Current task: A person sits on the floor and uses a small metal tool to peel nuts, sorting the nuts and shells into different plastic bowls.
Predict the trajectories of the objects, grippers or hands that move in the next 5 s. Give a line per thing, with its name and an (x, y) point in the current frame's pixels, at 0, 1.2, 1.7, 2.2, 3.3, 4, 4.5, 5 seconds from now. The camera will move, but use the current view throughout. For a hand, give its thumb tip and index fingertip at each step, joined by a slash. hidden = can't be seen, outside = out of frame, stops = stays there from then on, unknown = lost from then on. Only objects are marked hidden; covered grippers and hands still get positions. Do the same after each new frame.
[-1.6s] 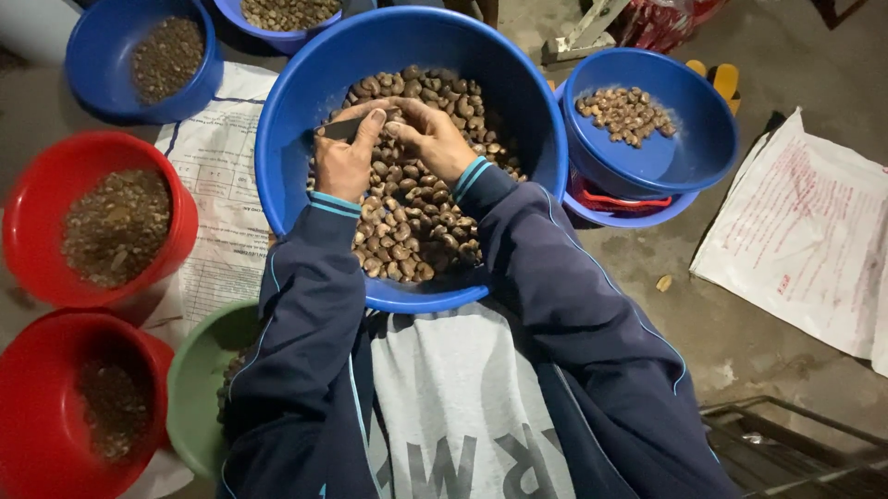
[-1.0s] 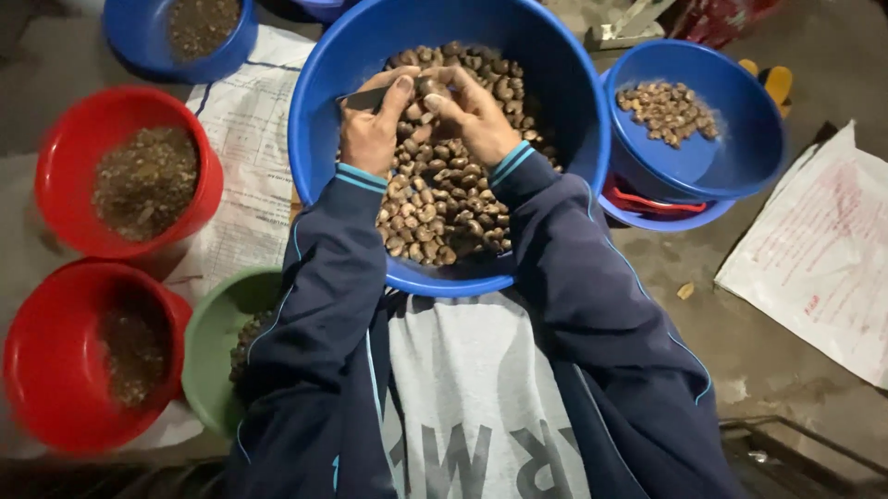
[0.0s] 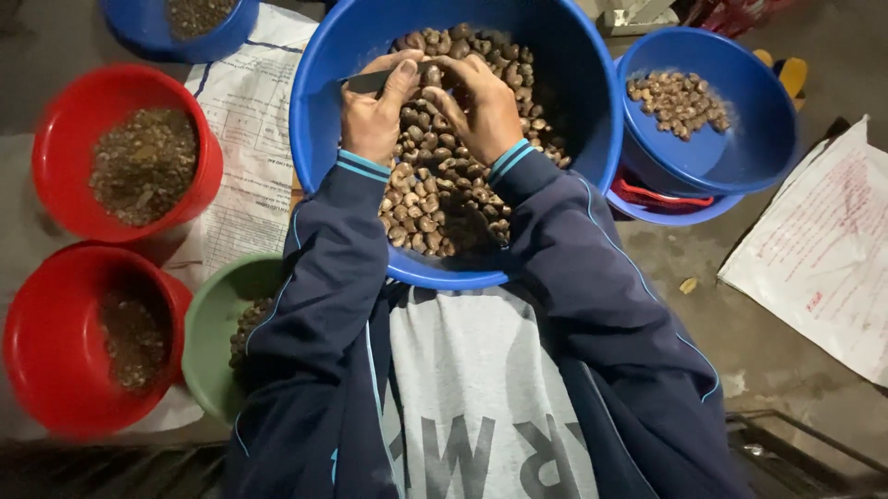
small metal peeling blade: (372, 82) (359, 83) (344, 78) (346, 77) (368, 86) (378, 92) (378, 94) (369, 91)
left hand: (412, 70)/(415, 55) (396, 67)/(399, 54) (374, 63)/(377, 50) (377, 57)/(382, 45) (401, 70)/(408, 58) (417, 81)/(426, 70) (420, 81)/(426, 70) (414, 77)/(424, 65)
right hand: (432, 92)/(437, 58) (646, 33)/(629, 39) (668, 167)/(668, 166) (605, 38)/(599, 14) (439, 91)/(434, 72) (442, 92)/(436, 70) (436, 100)/(436, 62) (446, 92)/(433, 69)

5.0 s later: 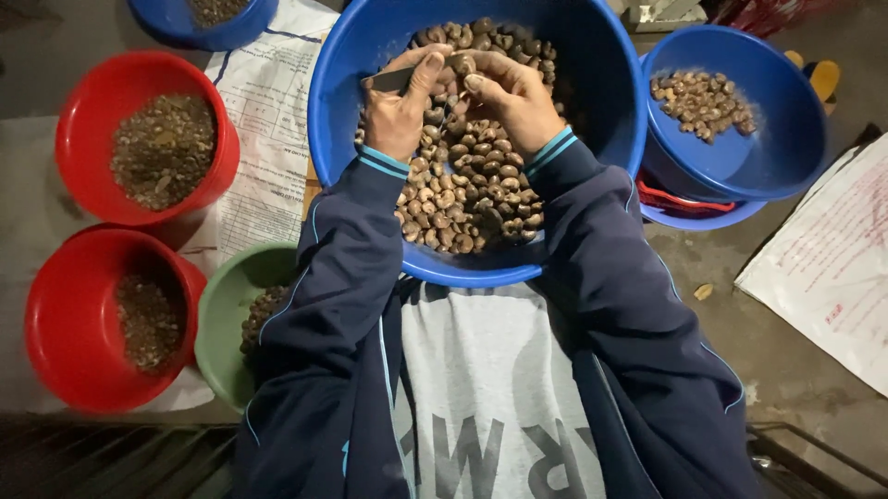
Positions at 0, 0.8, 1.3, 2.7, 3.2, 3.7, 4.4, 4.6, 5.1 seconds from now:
right hand: (472, 82)/(459, 58) (464, 77)/(461, 62) (467, 76)/(455, 60) (463, 76)/(455, 65) (462, 76)/(455, 62) (460, 83)/(458, 67) stops

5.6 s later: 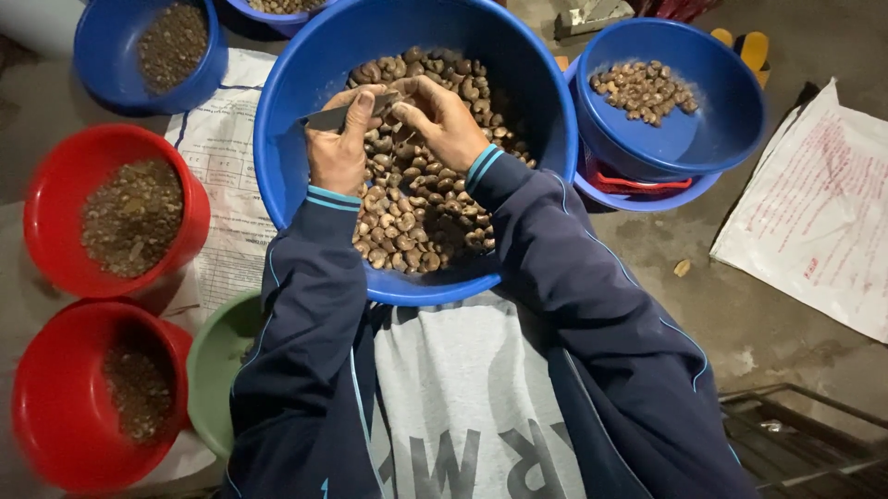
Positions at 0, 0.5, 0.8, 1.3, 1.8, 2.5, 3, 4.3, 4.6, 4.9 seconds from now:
small metal peeling blade: (334, 118) (326, 117) (327, 118) (327, 118) (328, 118) (329, 118) (335, 120) (335, 119) (327, 115) (316, 117)
left hand: (369, 98)/(377, 89) (360, 96)/(370, 88) (360, 96)/(371, 89) (362, 98)/(371, 91) (360, 98)/(367, 90) (361, 99)/(371, 92) (366, 102)/(375, 94) (366, 100)/(374, 93) (352, 92)/(360, 87) (341, 93)/(355, 87)
right hand: (400, 109)/(392, 93) (396, 113)/(390, 92) (395, 114)/(392, 92) (393, 116)/(393, 97) (394, 115)/(392, 98) (395, 113)/(389, 93) (397, 121)/(391, 95) (403, 123)/(397, 99) (487, 63)/(495, 26) (641, 114)/(645, 108)

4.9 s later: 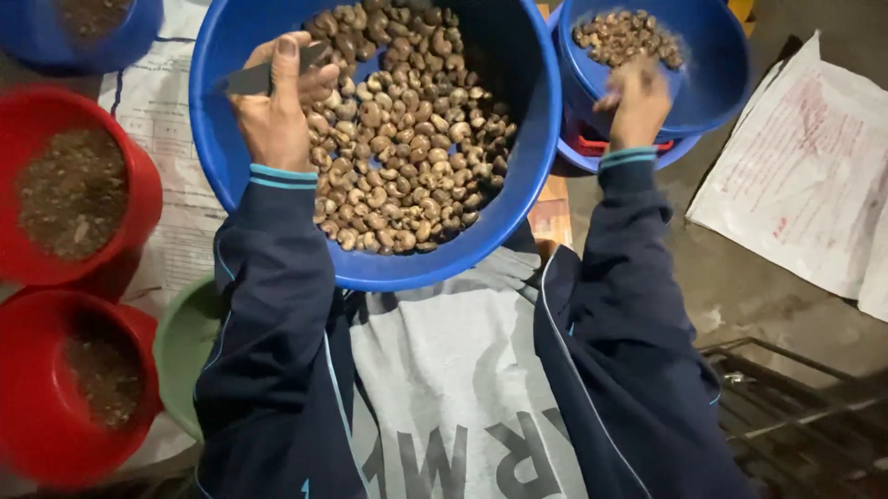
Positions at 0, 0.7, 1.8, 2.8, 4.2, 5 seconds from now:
small metal peeling blade: (258, 78) (256, 85) (282, 111) (280, 105) stops
left hand: (285, 47)/(303, 38) (292, 61)/(289, 46) (317, 71)/(326, 58) (314, 73)/(327, 66) (315, 76)/(322, 70) (311, 74)/(322, 71)
right hand: (630, 66)/(634, 59) outside (351, 79)/(354, 67) (348, 77)/(344, 57) (335, 106)/(342, 68) (337, 107)/(344, 68)

